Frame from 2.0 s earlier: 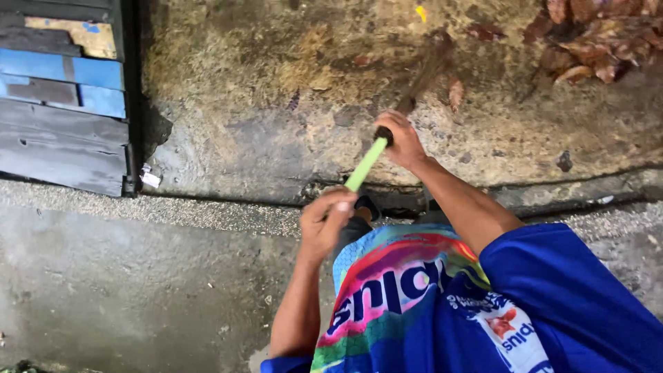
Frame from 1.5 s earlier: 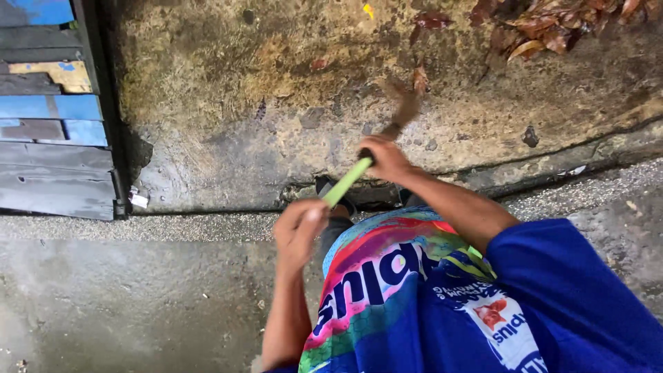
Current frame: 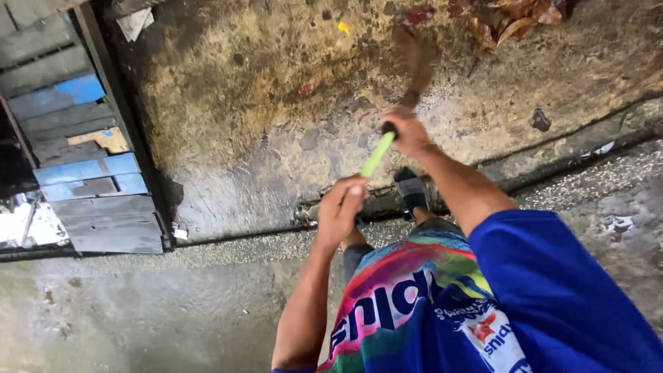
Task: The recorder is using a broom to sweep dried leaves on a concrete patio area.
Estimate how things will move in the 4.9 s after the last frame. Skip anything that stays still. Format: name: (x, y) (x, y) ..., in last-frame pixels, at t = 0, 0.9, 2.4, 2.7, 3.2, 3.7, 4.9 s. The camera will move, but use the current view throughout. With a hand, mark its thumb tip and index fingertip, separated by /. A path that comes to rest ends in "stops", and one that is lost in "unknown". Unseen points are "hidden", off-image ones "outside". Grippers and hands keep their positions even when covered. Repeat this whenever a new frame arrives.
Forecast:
stick broom with green handle: (388, 136) (320, 161) (246, 193) (270, 182) (279, 186) (331, 159) (357, 173)
left hand: (358, 192)/(366, 184) (279, 262)/(286, 256) (192, 303)/(198, 297) (238, 259)/(246, 253) (265, 303)/(269, 299) (314, 246)/(321, 239) (319, 246)/(327, 242)
right hand: (387, 133)/(384, 123) (330, 155)/(325, 137) (269, 179)/(263, 166) (274, 174)/(270, 168) (284, 181)/(278, 167) (327, 155)/(326, 146) (351, 156)/(355, 144)

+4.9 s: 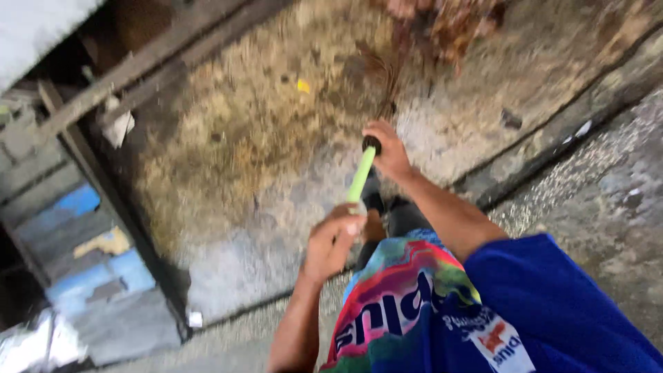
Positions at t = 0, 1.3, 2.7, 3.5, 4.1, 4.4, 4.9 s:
stick broom with green handle: (371, 149) (305, 291) (299, 292) (379, 244) (299, 228) (300, 240) (361, 216)
left hand: (352, 224)/(359, 218) outside (346, 248)/(321, 208) (350, 241)/(334, 237) (350, 192)/(340, 181) (344, 213)/(333, 196) (355, 200)/(333, 190)
right hand: (361, 141)/(363, 127) (317, 248)/(316, 231) outside outside (274, 352)/(280, 352) (287, 337)/(286, 334) outside

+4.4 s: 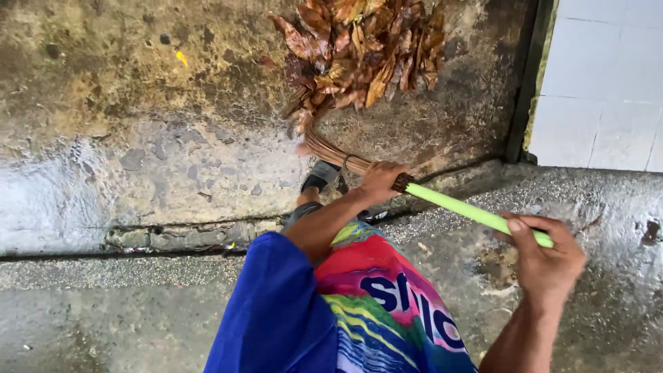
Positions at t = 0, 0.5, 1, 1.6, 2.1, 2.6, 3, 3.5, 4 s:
stick broom with green handle: (409, 186) (524, 177) (425, 157) (439, 174) (384, 174) (415, 170) (386, 172) (370, 168) (350, 184)
left hand: (401, 191)/(406, 173) (511, 169)/(524, 153) (420, 158)/(421, 150) (434, 169)/(440, 159) (383, 173)/(383, 162) (421, 164)/(422, 153) (392, 178)/(396, 158) (377, 174)/(378, 156) (359, 189)/(360, 178)
right hand: (515, 220)/(518, 217) outside (512, 202)/(518, 201) (587, 229)/(590, 230) (480, 197)/(483, 194) (536, 215)/(539, 211) (491, 215)/(491, 213) (447, 194)/(448, 192) (415, 194)/(415, 189)

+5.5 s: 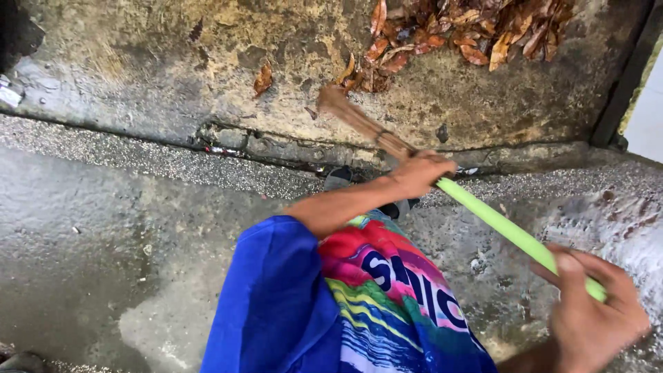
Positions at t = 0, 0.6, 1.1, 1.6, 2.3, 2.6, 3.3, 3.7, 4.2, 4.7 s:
stick broom with green handle: (443, 183) (432, 175) (407, 160) (399, 165) (380, 155) (410, 161) (416, 162) (352, 143) (336, 146) (343, 145)
left hand: (436, 183)/(450, 172) (427, 176)/(438, 165) (395, 164)/(412, 152) (389, 164)/(401, 159) (370, 160)/(381, 150) (393, 162)/(413, 154) (409, 170)/(416, 158) (343, 148)/(357, 136) (327, 152)/(340, 140) (335, 156)/(345, 148)
right hand: (565, 262)/(564, 257) (535, 242)/(535, 240) (490, 211)/(491, 208) (473, 214)/(474, 212) (457, 199)/(459, 196) (504, 222)/(505, 220) (502, 226)/(505, 225) (422, 190)/(424, 185) (406, 179)/(408, 174) (405, 191)/(408, 187)

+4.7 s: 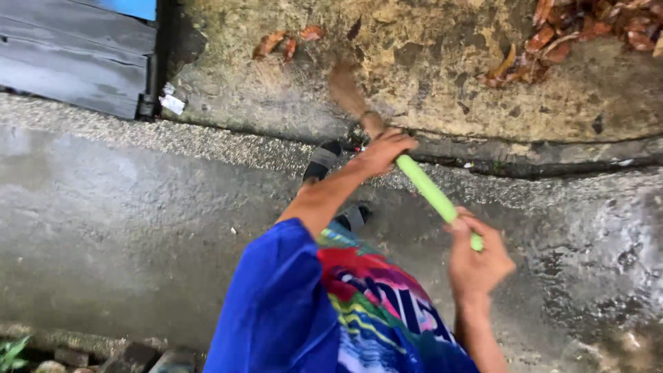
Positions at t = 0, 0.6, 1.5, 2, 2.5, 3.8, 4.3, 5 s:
stick broom with green handle: (402, 161) (402, 131) (384, 152) (418, 188) (462, 215) (548, 248) (519, 234) (491, 193)
left hand: (397, 165)/(408, 157) (400, 130)/(412, 123) (378, 154)/(391, 143) (402, 184)/(417, 173) (435, 204)/(455, 197) (520, 231)/(547, 235) (487, 217)/(513, 215) (471, 187)/(492, 170)
right hand: (465, 227)/(469, 224) (455, 186)/(460, 184) (462, 208)/(466, 206) (488, 260)/(492, 252) (542, 295)/(545, 291) (607, 363)/(605, 362) (611, 352)/(614, 348) (567, 295)/(573, 294)

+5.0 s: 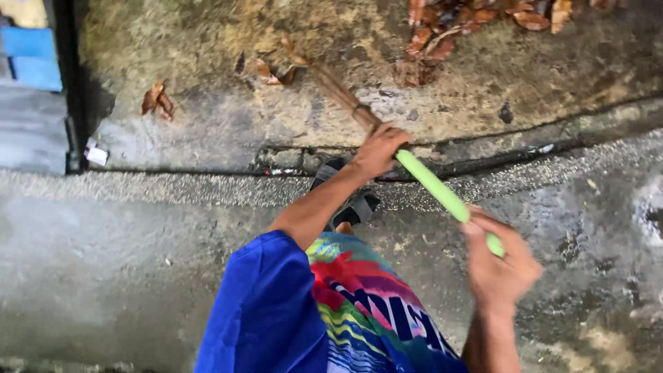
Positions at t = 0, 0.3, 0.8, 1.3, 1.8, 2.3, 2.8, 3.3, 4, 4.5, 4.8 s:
stick broom with green handle: (402, 155) (404, 147) (339, 164) (314, 142) (347, 129) (304, 133) (296, 136) (246, 164) (219, 169) (245, 172) (268, 163)
left hand: (397, 160)/(408, 138) (404, 149)/(414, 135) (342, 169)/(351, 151) (321, 136)/(329, 128) (358, 121)/(366, 112) (311, 130)/(315, 121) (306, 131)/(314, 119) (261, 164)/(263, 148) (239, 167)/(238, 151) (262, 169)/(265, 155) (285, 161)/(285, 147)
right hand: (471, 222)/(475, 220) (465, 208)/(470, 203) (412, 214)/(413, 207) (363, 172)/(364, 166) (413, 195)/(419, 192) (350, 161)/(352, 155) (351, 183)/(353, 180) (288, 188)/(288, 181) (258, 189)/(258, 181) (280, 186)/(278, 178) (310, 200)/(311, 191)

